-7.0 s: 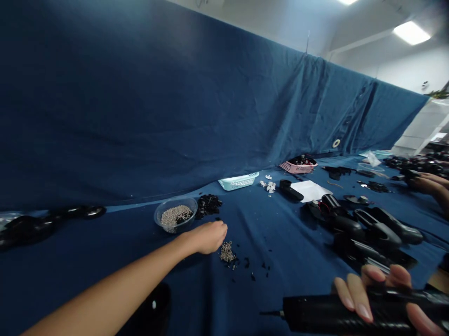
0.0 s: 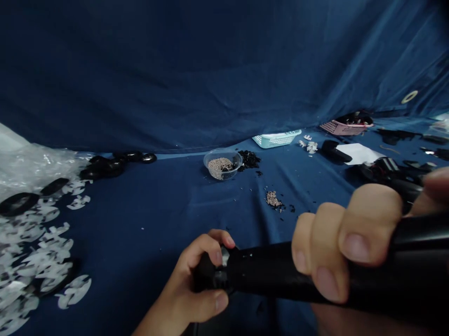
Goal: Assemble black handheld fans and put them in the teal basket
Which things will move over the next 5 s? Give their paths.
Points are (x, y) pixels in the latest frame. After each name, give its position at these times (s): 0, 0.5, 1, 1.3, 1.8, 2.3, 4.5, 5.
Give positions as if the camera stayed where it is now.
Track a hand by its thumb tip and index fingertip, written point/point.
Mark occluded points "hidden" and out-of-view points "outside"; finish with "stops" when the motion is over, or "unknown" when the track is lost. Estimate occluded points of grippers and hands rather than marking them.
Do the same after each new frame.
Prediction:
black electric screwdriver: hidden hidden hidden hidden (294, 148) (285, 153) (237, 183) (272, 162)
black handheld fan body: (210, 287) (211, 284) (216, 296) (215, 290) (211, 290) (211, 294) (213, 256) (204, 284)
left hand: (225, 304)/(216, 268) (224, 287)/(218, 255) (216, 280)/(233, 240) (214, 275)/(232, 234) (205, 285)/(216, 233) (211, 283)/(216, 234) (201, 255)/(214, 234) (207, 272)/(209, 226)

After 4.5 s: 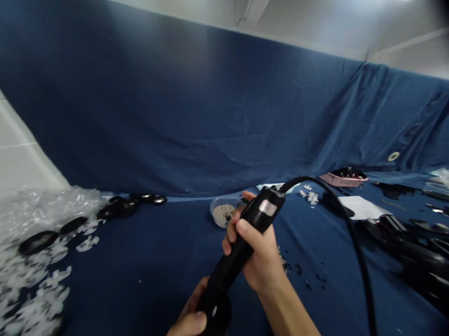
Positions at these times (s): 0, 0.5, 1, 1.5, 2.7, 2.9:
black electric screwdriver: (244, 241) (266, 234) (266, 234) (268, 231) (259, 225) (257, 227)
black handheld fan body: (217, 319) outside outside outside outside outside
left hand: (207, 316)/(220, 291) outside/(216, 281) (213, 333)/(214, 280) outside/(215, 281) (216, 335)/(217, 285) (218, 333)/(218, 285)
right hand: (241, 220)/(250, 193) (237, 243)/(257, 200) (232, 244)/(249, 211) (241, 235)/(259, 194) (226, 235)/(244, 197) (224, 234)/(241, 198)

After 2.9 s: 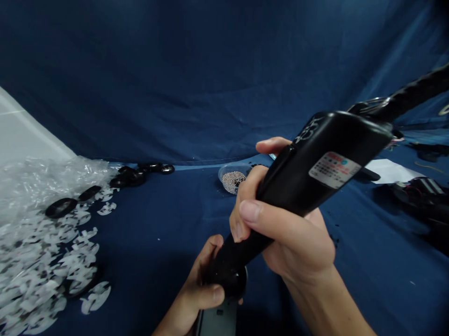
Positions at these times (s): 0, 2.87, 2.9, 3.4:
black electric screwdriver: (284, 191) (238, 200) stops
right hand: (233, 201)/(257, 151) (268, 163)/(236, 150) (267, 163)/(236, 150) (262, 165)/(229, 166)

